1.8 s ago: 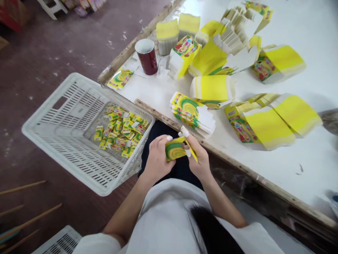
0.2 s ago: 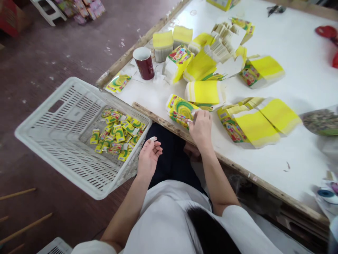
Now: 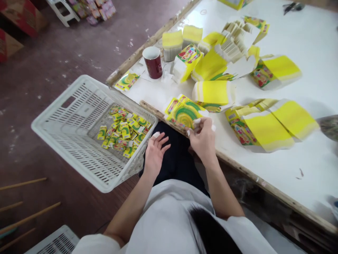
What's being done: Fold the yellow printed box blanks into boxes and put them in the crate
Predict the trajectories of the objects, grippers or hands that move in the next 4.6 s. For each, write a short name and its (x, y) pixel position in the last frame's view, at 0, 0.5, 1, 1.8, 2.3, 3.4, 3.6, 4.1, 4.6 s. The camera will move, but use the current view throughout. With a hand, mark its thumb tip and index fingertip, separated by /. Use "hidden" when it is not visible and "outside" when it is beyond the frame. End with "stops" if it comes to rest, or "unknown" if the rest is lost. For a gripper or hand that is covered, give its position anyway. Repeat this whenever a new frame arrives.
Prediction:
yellow printed box: (186, 114) (155, 145) (164, 147) (179, 154) (173, 150) hidden hidden hidden hidden
yellow printed box: hidden (189, 111) (189, 111) (189, 111) (189, 111) (189, 111) (188, 109) (160, 138) (162, 140)
left hand: (153, 143)/(159, 135) (150, 140)/(159, 140) (160, 142)/(161, 142) (178, 163)/(180, 147) (172, 157)/(169, 142) unknown
right hand: (187, 131)/(192, 125) (162, 165)/(162, 148) (177, 149)/(170, 147) (180, 150)/(174, 137) (181, 153)/(176, 141) (197, 119)/(199, 115) (197, 120)/(199, 117) (181, 143)/(181, 139) (168, 156)/(172, 146)

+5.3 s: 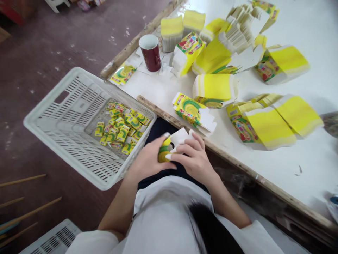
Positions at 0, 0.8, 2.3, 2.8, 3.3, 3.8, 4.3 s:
yellow printed box: (170, 147) (179, 148) hidden hidden hidden hidden hidden
yellow printed box: (191, 109) (191, 109) (190, 107) (149, 146) (165, 143) (176, 148) (177, 146)
left hand: (174, 162)/(166, 135) (181, 160)/(178, 141) (154, 136)/(158, 134) (141, 143)/(159, 136) (156, 140)/(157, 137) (180, 158)/(173, 138) (178, 157)/(173, 138)
right hand: (179, 154)/(172, 155) (172, 155)/(170, 133) (196, 117)/(198, 114) (162, 160)/(168, 147) (182, 146)/(175, 144) (183, 146)/(197, 127) (176, 147)/(173, 134)

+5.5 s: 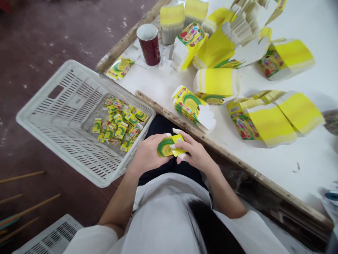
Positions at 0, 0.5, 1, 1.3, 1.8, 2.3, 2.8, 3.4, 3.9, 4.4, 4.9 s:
yellow printed box: (170, 146) (174, 144) (128, 129) hidden hidden hidden hidden hidden hidden hidden hidden
yellow printed box: (191, 104) (191, 104) (191, 104) (191, 104) (189, 102) (141, 141) (160, 142) (156, 142) (160, 146) (174, 148) (172, 152)
left hand: (172, 155)/(172, 137) (174, 152)/(171, 137) (126, 131)/(131, 129) (145, 136)/(138, 129) (159, 137)/(156, 131) (141, 139)/(162, 139) (164, 135)/(164, 132) (162, 138)/(161, 134) (142, 141)/(143, 122) (182, 157)/(179, 137) (175, 156)/(173, 136)
right hand: (172, 157)/(171, 147) (176, 148)/(176, 128) (194, 115)/(199, 110) (192, 117)/(199, 111) (194, 115)/(202, 110) (160, 158)/(168, 145) (174, 147)/(170, 145) (174, 147)/(171, 141) (187, 144)/(179, 145) (183, 143)/(186, 126) (181, 149)/(178, 133)

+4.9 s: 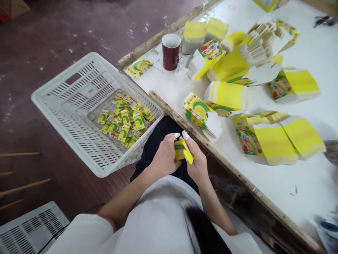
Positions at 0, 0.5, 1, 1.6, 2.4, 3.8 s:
yellow printed box: (182, 150) (180, 145) (172, 135) hidden hidden hidden
yellow printed box: (200, 111) (200, 111) (200, 111) (199, 108) (174, 141) (183, 146)
left hand: (178, 157)/(180, 137) (176, 152)/(178, 137) (171, 145)/(163, 130) (177, 138)/(172, 129) (172, 142)/(174, 138) (178, 155)/(180, 140)
right hand: (186, 151)/(186, 135) (186, 155)/(182, 147) (183, 147)/(196, 129) (202, 120)/(211, 117) (178, 150)/(179, 143) (190, 148)/(193, 130)

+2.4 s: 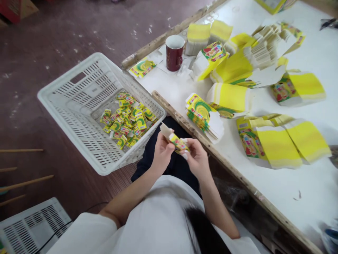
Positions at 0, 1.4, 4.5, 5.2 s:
yellow printed box: (175, 141) (185, 147) hidden hidden
yellow printed box: (202, 111) (202, 111) (164, 138) (173, 142)
left hand: (173, 142)/(175, 139) (179, 156)/(181, 140) unknown
right hand: (179, 151)/(181, 144) (191, 149)/(195, 131) (182, 148)/(184, 145) (186, 147)/(183, 145)

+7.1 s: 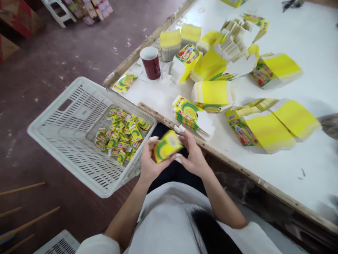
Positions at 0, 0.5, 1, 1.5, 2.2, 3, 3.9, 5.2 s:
yellow printed box: (191, 111) (188, 111) (166, 135) (157, 157) (155, 150) (160, 146) (170, 151) (177, 159)
left hand: (168, 155)/(157, 140) (144, 142)/(151, 140) (158, 148)/(163, 136) (158, 156)/(170, 143) (147, 147)/(165, 143) (159, 148)/(168, 145) (164, 147)/(166, 145) (179, 168)/(177, 146)
right hand: (175, 150)/(179, 129) (193, 121)/(197, 118) (183, 141)/(186, 136) (171, 160)/(174, 159) (165, 168)/(172, 153) (165, 164)/(168, 151) (180, 156)/(176, 155) (178, 163)/(174, 143)

